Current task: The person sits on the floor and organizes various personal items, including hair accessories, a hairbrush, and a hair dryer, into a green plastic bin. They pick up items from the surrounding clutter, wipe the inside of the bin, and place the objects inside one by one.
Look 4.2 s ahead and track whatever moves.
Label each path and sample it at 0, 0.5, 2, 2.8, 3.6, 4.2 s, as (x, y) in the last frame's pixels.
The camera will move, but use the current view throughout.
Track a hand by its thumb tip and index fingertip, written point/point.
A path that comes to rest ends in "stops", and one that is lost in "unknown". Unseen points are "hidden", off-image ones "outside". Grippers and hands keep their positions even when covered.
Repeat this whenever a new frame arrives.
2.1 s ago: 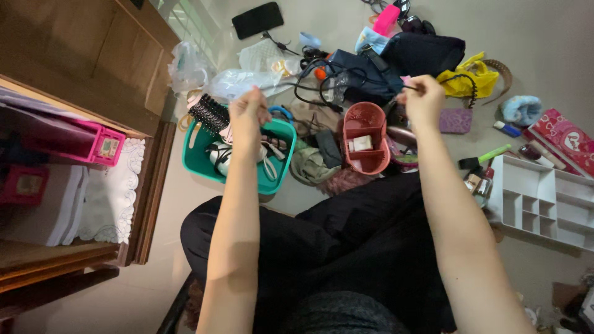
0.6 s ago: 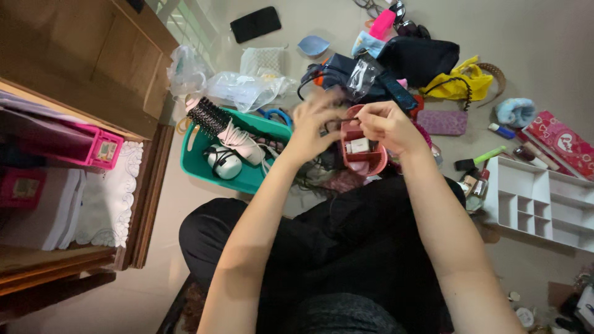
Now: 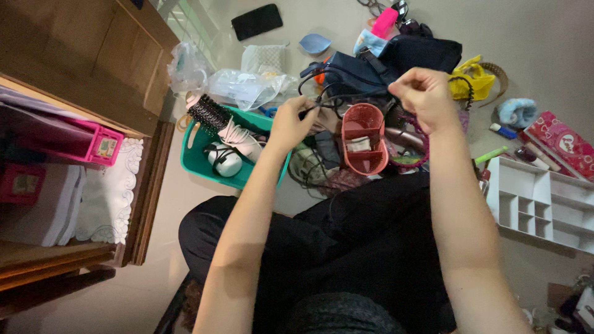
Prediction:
black power adapter with cable: (334, 100) (335, 136) (286, 94) (283, 97) (331, 145) (330, 135)
pink divided plastic caddy: (364, 139) (364, 139) (364, 139) (364, 139) (374, 132) (370, 131)
left hand: (318, 109)/(312, 104) (324, 146)/(337, 133) (279, 91)/(276, 70) (280, 108)/(277, 84) (318, 142)/(316, 122) (343, 151)/(342, 132)
right hand: (391, 88)/(398, 90) (434, 67)/(439, 76) (334, 168)/(339, 175) (384, 76)/(378, 78) (328, 165)/(348, 144) (347, 110)/(345, 113)

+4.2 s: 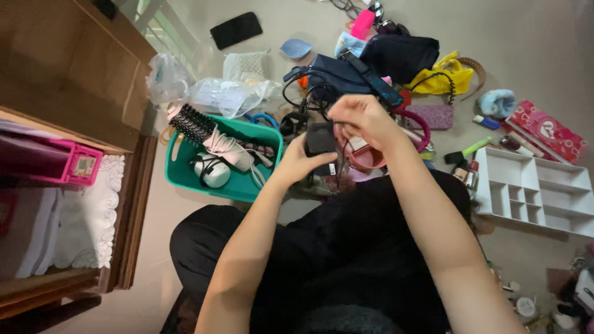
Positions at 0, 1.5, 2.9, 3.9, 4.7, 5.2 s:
black power adapter with cable: (321, 141) (284, 122) (311, 140) (293, 160) (288, 154) (296, 143)
left hand: (335, 156)/(333, 137) (287, 125)/(275, 103) (310, 133)/(316, 140) (260, 124)/(260, 122) (274, 120)/(278, 124) (284, 121)/(291, 125)
right hand: (336, 114)/(335, 118) (308, 157)/(301, 155) (322, 136)/(317, 133) (352, 137)/(353, 136) (318, 141)/(318, 142) (307, 148)/(316, 141)

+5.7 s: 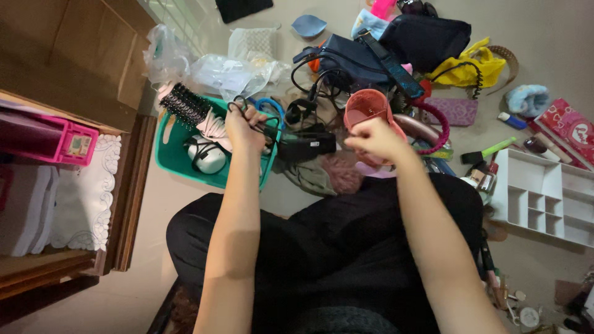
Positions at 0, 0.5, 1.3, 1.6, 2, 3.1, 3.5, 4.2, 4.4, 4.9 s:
black power adapter with cable: (265, 128) (309, 123) (305, 124) (288, 122) (290, 116) (306, 121) (303, 120) (251, 117) (283, 115) (307, 123)
left hand: (231, 103)/(241, 106) (314, 115)/(313, 106) (301, 108)/(305, 115) (283, 103)/(284, 97) (286, 103)/(287, 101) (309, 110)/(306, 107) (310, 111)/(308, 105) (245, 96)/(255, 106) (285, 101)/(285, 107) (322, 125)/(316, 126)
right hand: (350, 146)/(357, 148) (329, 125)/(330, 121) (311, 137)/(317, 137) (313, 147)/(316, 139) (325, 131)/(324, 121) (317, 134)/(328, 115) (310, 144)/(316, 121) (347, 135)/(353, 134) (361, 110)/(358, 114) (340, 107)/(339, 115)

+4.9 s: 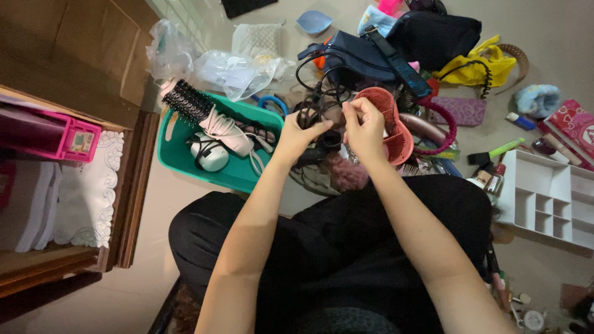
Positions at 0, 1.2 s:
black power adapter with cable: (312, 121) (286, 125)
left hand: (327, 123)/(321, 124) (284, 98)/(282, 107)
right hand: (345, 105)/(345, 113) (359, 117)/(358, 124)

